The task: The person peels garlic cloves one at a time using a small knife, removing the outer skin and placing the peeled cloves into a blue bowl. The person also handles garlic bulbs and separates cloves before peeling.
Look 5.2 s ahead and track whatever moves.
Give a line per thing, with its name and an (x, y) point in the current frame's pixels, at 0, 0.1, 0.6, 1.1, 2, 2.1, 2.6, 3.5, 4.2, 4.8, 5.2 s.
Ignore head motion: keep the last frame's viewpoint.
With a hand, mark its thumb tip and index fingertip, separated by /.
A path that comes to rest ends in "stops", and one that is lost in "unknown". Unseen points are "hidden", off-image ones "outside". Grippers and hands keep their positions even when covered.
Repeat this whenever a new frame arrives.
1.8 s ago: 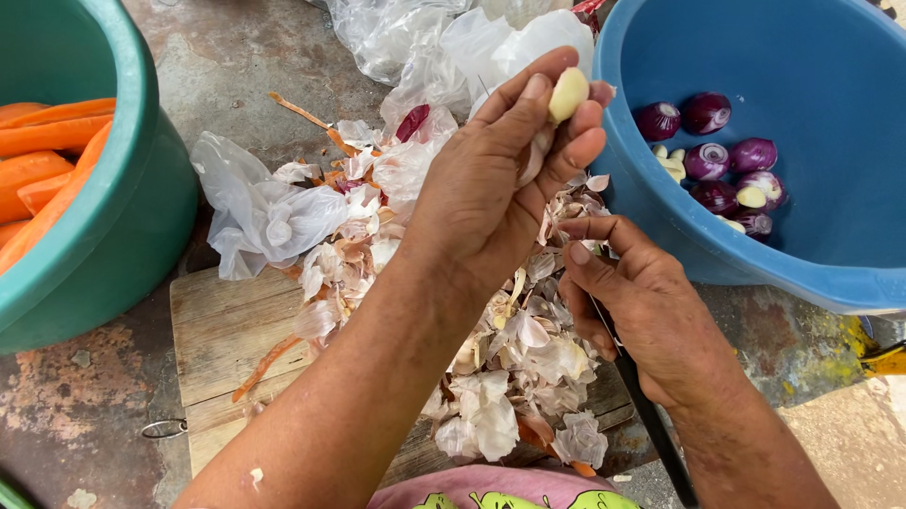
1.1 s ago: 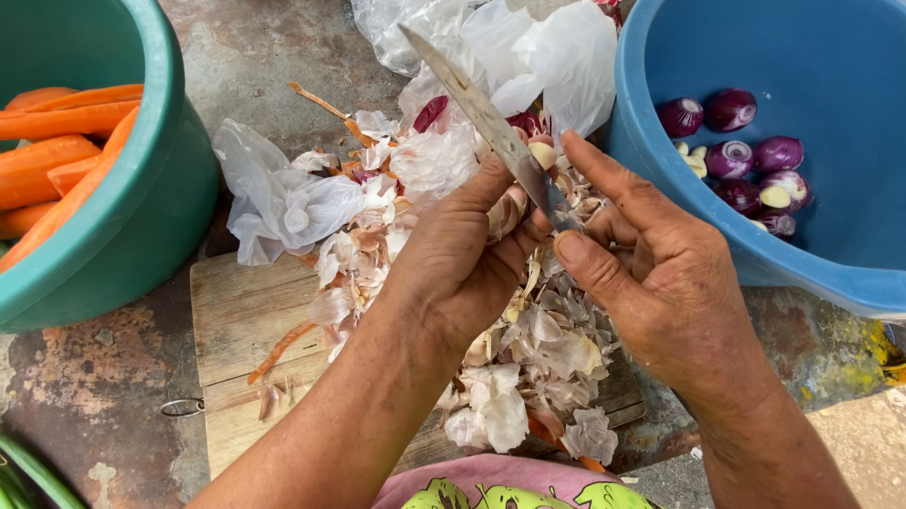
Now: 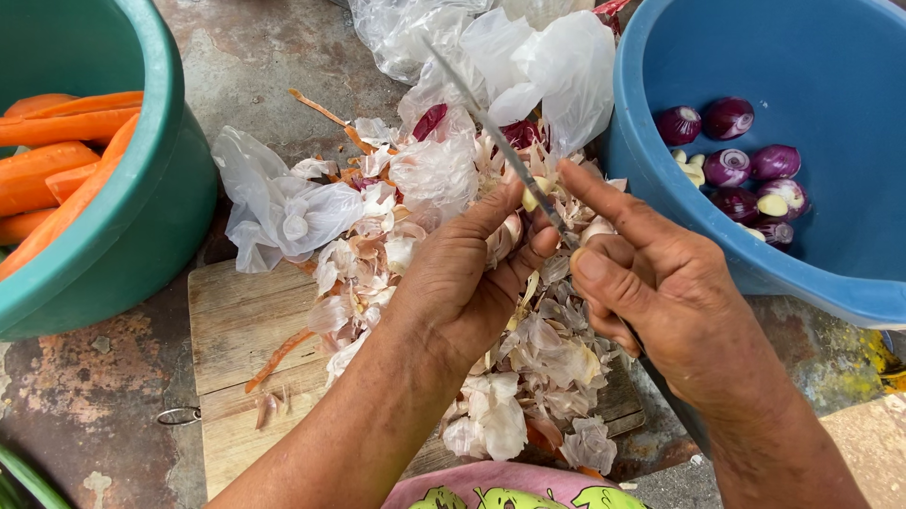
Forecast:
black-handled knife: (569, 238) (565, 241) (613, 246) (608, 281) (612, 310) (606, 325) (614, 286) (578, 265) (594, 257) (583, 267) (595, 269)
plump garlic clove: (535, 194) (539, 188) (543, 202) (536, 205) (612, 154) (695, 119) hidden hidden hidden hidden hidden
pink-skinned garlic clove: hidden hidden hidden hidden hidden hidden (547, 108) (528, 216) (548, 205) (552, 240) (548, 238)
unpeeled garlic piece: (503, 240) (503, 240) (502, 248) (495, 256) (520, 188) (522, 181) (536, 143) (503, 264) hidden hidden hidden
left hand: (510, 178)/(532, 186) (510, 183)/(534, 188) (521, 188)/(546, 173) (515, 190)/(538, 180) (604, 127)/(610, 141) (717, 74)/(695, 94) (544, 92)/(588, 55) (521, 225)/(550, 186) (538, 221)/(549, 183) (548, 247)/(550, 220) (537, 240)/(546, 218)
right hand: (580, 262)/(569, 179) (574, 267)/(563, 181) (638, 210)/(589, 177) (597, 253)/(560, 188) (594, 251)/(563, 275) (577, 261)/(572, 300) (614, 242)/(587, 255) (584, 238)/(542, 209) (614, 230)/(562, 198) (599, 227)/(568, 224) (614, 221)/(570, 233)

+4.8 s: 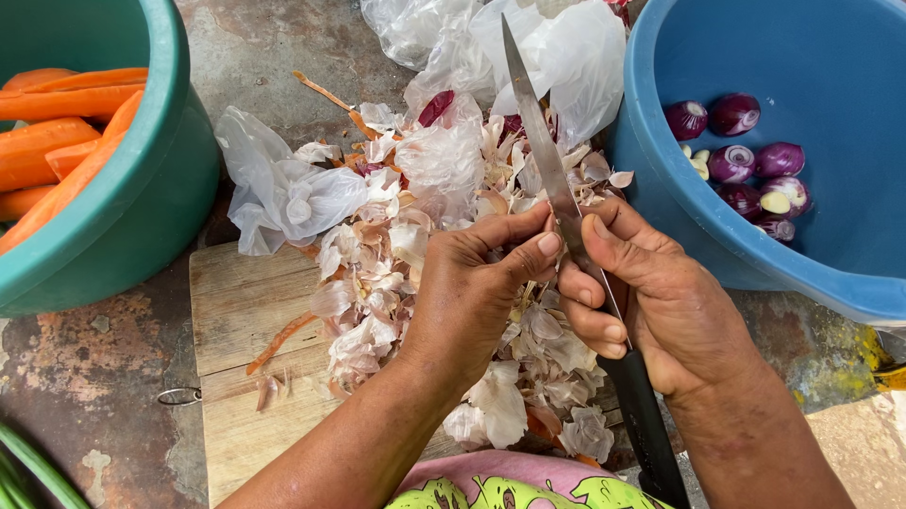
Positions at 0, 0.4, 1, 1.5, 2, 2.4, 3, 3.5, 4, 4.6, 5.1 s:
black-handled knife: (586, 262) (597, 264) (582, 268) (578, 272) (587, 273) (595, 261) (554, 260) (551, 261) (575, 246) (603, 269) (577, 265)
pink-skinned garlic clove: (555, 233) (550, 232) (550, 242) (541, 229) (548, 238) (530, 216) (535, 207) (533, 213) (545, 226) (536, 223) (532, 217)
left hand: (551, 241)/(553, 213) (540, 233)/(549, 211) (548, 239)/(551, 213) (539, 236)/(541, 215) (541, 241)/(544, 218) (516, 212)/(528, 204) (511, 205)/(533, 195) (508, 200)/(528, 217) (525, 210)/(542, 220) (515, 207)/(540, 218) (509, 197)/(532, 214)
right hand: (603, 221)/(571, 218) (619, 216)/(573, 227) (597, 225)/(567, 237) (588, 232)/(559, 239) (602, 218)/(555, 232) (620, 239)/(563, 202) (571, 290)/(560, 201) (557, 289)/(548, 207) (590, 261)/(567, 209) (598, 243)/(568, 194) (585, 261)/(548, 210)

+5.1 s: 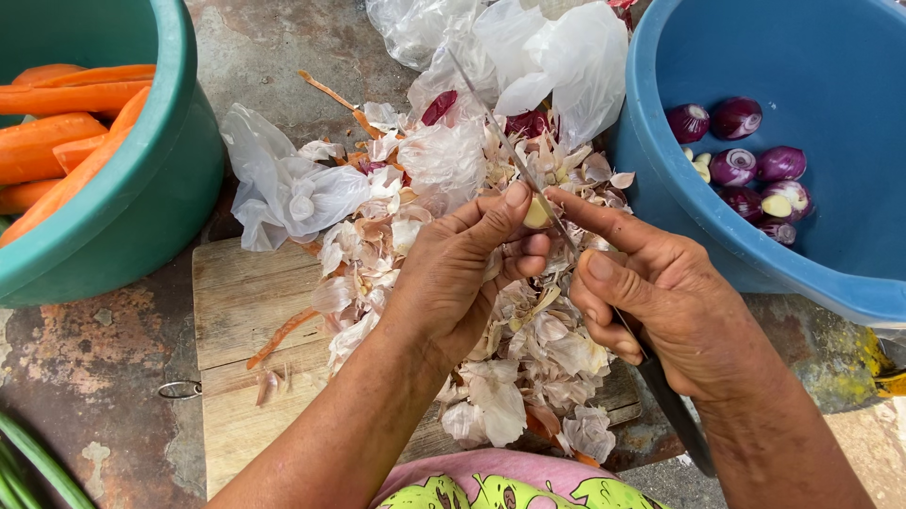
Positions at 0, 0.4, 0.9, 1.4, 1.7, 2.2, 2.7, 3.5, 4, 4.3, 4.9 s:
black-handled knife: (580, 260) (583, 263) (577, 263) (586, 255) (591, 253) (576, 264) (575, 268) (580, 262) (584, 257) (586, 249) (601, 249)
pink-skinned garlic clove: (537, 212) (538, 211) (535, 211) (546, 215) (544, 219) (542, 226) (535, 207) (540, 216) (541, 213) (546, 220) (553, 221)
left hand: (514, 192)/(537, 210) (514, 186)/(532, 216) (514, 184)/(534, 224) (522, 189)/(536, 230) (518, 197)/(552, 204) (526, 208)/(545, 193) (515, 205)/(523, 186) (533, 210)/(531, 191) (536, 215)/(542, 190) (540, 214)/(547, 192) (539, 211)/(550, 191)
right hand: (590, 256)/(552, 206) (603, 255)/(556, 212) (600, 248)/(557, 232) (610, 225)/(583, 240) (617, 223)/(590, 231) (592, 251)/(555, 230) (586, 258)/(549, 216) (584, 255)/(555, 208) (590, 256)/(555, 197) (600, 249)/(565, 199) (623, 222)/(576, 200)

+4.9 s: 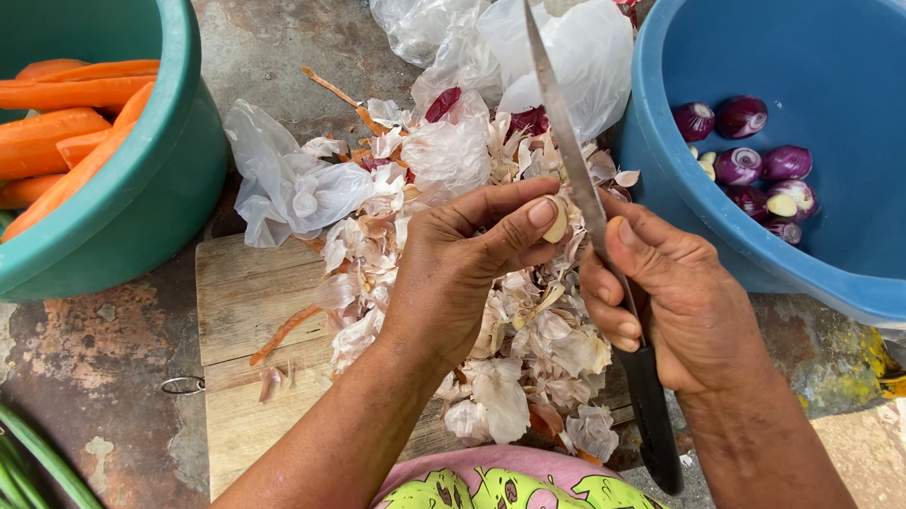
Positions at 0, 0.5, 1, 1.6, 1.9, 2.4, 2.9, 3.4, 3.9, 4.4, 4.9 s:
black-handled knife: (603, 247) (578, 261) (569, 253) (549, 241) (545, 249) (599, 241) (574, 257) (607, 242) (586, 252) (561, 265) (561, 259)
pink-skinned garlic clove: (555, 219) (536, 212) (535, 215) (533, 213) (532, 212) (530, 211) (531, 209) (529, 203) (537, 207) (532, 204) (535, 200)
left hand: (541, 209)/(552, 189) (531, 222)/(533, 197) (530, 221)/(529, 196) (500, 202)/(520, 206) (505, 208)/(528, 200) (512, 200)/(534, 174) (510, 204)/(527, 182) (502, 193)/(527, 179) (513, 195)/(538, 179) (506, 201)/(523, 186) (506, 198)/(528, 186)
right hand: (626, 221)/(579, 198) (581, 261)/(549, 202) (583, 263)/(547, 201) (540, 272)/(548, 196) (547, 279)/(545, 215) (610, 238)/(574, 196) (583, 262)/(557, 211) (617, 223)/(593, 221) (608, 264)/(562, 203) (569, 290)/(560, 211) (568, 286)/(559, 205)

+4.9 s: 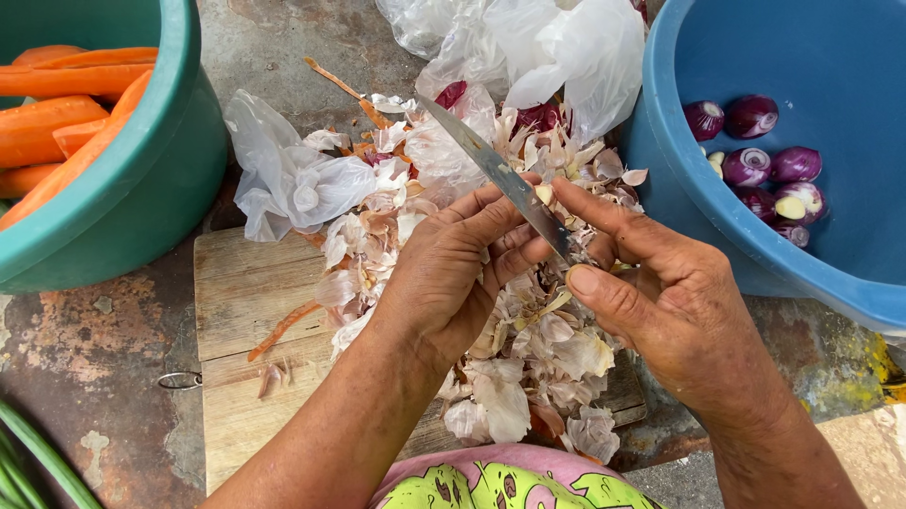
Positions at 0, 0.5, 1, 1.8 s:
black-handled knife: (569, 254) (619, 228) (592, 251) (589, 253)
pink-skinned garlic clove: (544, 194) (554, 209) (548, 202) (546, 198)
left hand: (514, 192)/(536, 180) (530, 201)/(548, 181) (534, 203)/(542, 183) (529, 197)/(541, 179)
right hand: (577, 282)/(568, 199) (626, 233)/(610, 172) (605, 254)/(568, 200) (606, 244)/(563, 192)

